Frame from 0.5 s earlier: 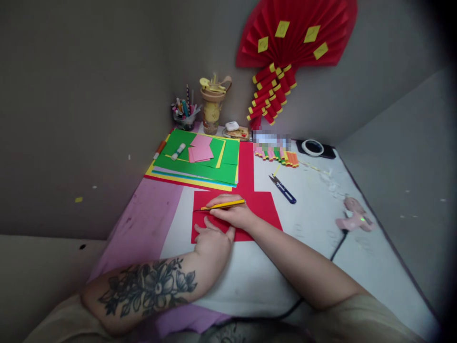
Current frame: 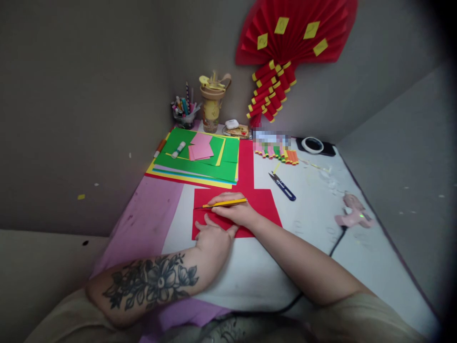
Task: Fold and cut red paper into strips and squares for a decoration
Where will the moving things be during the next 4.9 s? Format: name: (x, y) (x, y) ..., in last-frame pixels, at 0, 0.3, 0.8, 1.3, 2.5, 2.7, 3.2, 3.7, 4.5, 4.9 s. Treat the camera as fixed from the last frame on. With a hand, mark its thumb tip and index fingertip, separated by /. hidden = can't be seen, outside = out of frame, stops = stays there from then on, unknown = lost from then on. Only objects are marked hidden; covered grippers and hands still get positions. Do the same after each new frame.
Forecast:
yellow utility knife: (224, 203) (225, 203) (224, 202) (222, 201) (225, 202) (226, 203) (231, 203) (239, 204) (237, 200) (229, 200)
right hand: (214, 209)/(210, 206) (214, 209)/(210, 206) (212, 207)/(209, 204) (212, 207)/(208, 205) (215, 208)/(212, 205) (216, 209)/(213, 206) (221, 209)/(217, 206) (229, 208)/(225, 205) (225, 206)/(221, 203) (218, 206)/(215, 203)

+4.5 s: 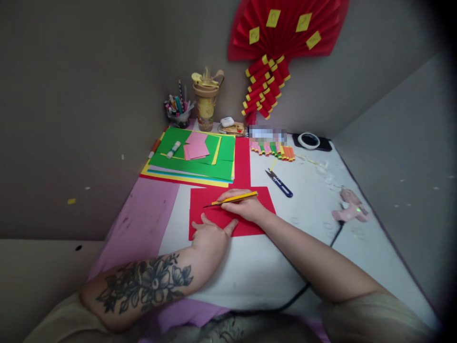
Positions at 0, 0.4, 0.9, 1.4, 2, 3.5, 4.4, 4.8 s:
yellow utility knife: (233, 199) (225, 199) (225, 201) (230, 201) (239, 200) (265, 200) (280, 199) (280, 199)
right hand: (221, 205)/(217, 202) (214, 206)/(211, 203) (216, 207)/(212, 204) (221, 207)/(217, 204) (229, 206)/(225, 203) (255, 206)/(250, 203) (269, 204)/(264, 202) (269, 204)/(264, 202)

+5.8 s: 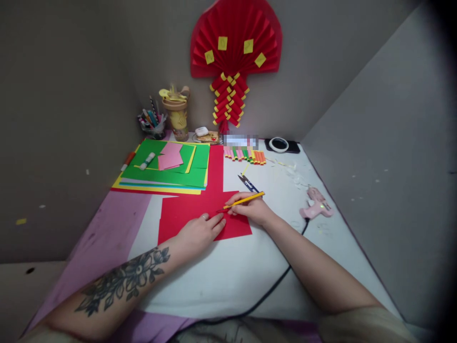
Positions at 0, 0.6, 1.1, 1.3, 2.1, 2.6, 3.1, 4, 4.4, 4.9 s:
yellow utility knife: (243, 201) (241, 200) (245, 200) (247, 199) (261, 198) (271, 197) (275, 197) (234, 202) (234, 202) (241, 202)
left hand: (211, 230)/(224, 221) (208, 232)/(224, 221) (206, 232)/(224, 222) (205, 232)/(223, 221) (203, 232)/(224, 221) (200, 232)/(223, 220) (201, 232)/(223, 220) (208, 233)/(224, 221) stops
right hand: (233, 210)/(230, 205) (228, 206)/(228, 205) (232, 206)/(232, 205) (234, 206)/(233, 205) (246, 204)/(246, 203) (257, 203)/(256, 201) (259, 203)/(259, 201) (221, 207)/(223, 206) (221, 207)/(222, 206) (227, 207)/(229, 206)

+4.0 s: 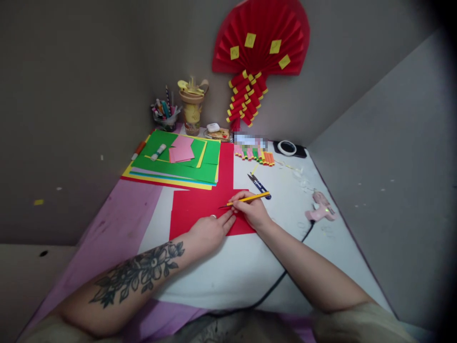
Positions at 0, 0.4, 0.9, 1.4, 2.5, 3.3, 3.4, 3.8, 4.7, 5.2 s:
yellow utility knife: (247, 199) (247, 199) (254, 199) (269, 200) (287, 199) (221, 197) (220, 197) (219, 197) (226, 199) (238, 199)
right hand: (234, 203)/(235, 202) (234, 203)/(235, 202) (240, 203)/(241, 202) (254, 202)/(254, 201) (271, 201)/(272, 200) (210, 202)/(209, 201) (209, 203)/(209, 202) (208, 203)/(209, 203) (215, 205)/(214, 203) (227, 204)/(226, 203)

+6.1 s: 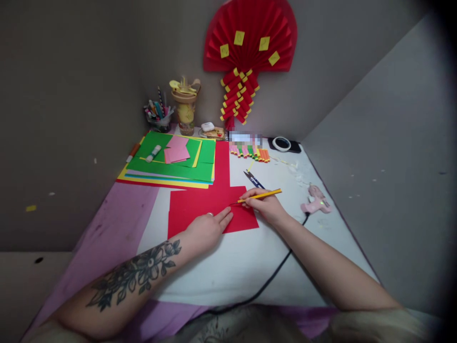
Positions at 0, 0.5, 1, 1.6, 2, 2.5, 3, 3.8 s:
yellow utility knife: (258, 196) (268, 195) (280, 195) (282, 191) (274, 192) (291, 191) stops
red paper sheets: (211, 210) (211, 210) (211, 210) (211, 210) (211, 210) (214, 207) (182, 237) (227, 166)
left hand: (214, 226)/(232, 216) (213, 226)/(231, 215) (211, 226)/(232, 216) (212, 227)/(231, 216) (214, 223)/(227, 214) (217, 220)/(218, 211) (164, 224)/(140, 197) (202, 167)/(196, 159)
right hand: (246, 200)/(244, 199) (254, 198)/(253, 198) (265, 197)/(264, 197) (265, 193)/(263, 192) (276, 189)/(266, 182) (259, 209)/(256, 211) (251, 254)/(237, 247) (288, 162)/(275, 155)

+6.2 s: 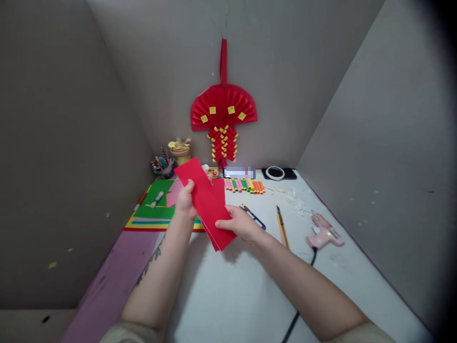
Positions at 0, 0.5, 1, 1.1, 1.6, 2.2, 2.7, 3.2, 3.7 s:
red paper sheets: (206, 204) (198, 193) (207, 185) (222, 178) (257, 174) (251, 177) (259, 170) (254, 178) (249, 178)
left hand: (194, 178)/(205, 174) (177, 178)/(183, 169) (174, 176)/(177, 169) (190, 178)/(188, 171) (236, 197)/(231, 188) (231, 196)/(227, 190) (233, 198)/(228, 189) (231, 198)/(227, 192) (225, 197)/(222, 190)
right hand: (216, 224)/(214, 216) (219, 211)/(220, 206) (233, 201)/(236, 197) (253, 187)/(258, 185) (238, 192)/(244, 196) (289, 171)/(295, 176) (259, 183)/(261, 182) (276, 173)/(282, 177) (291, 169)/(294, 175)

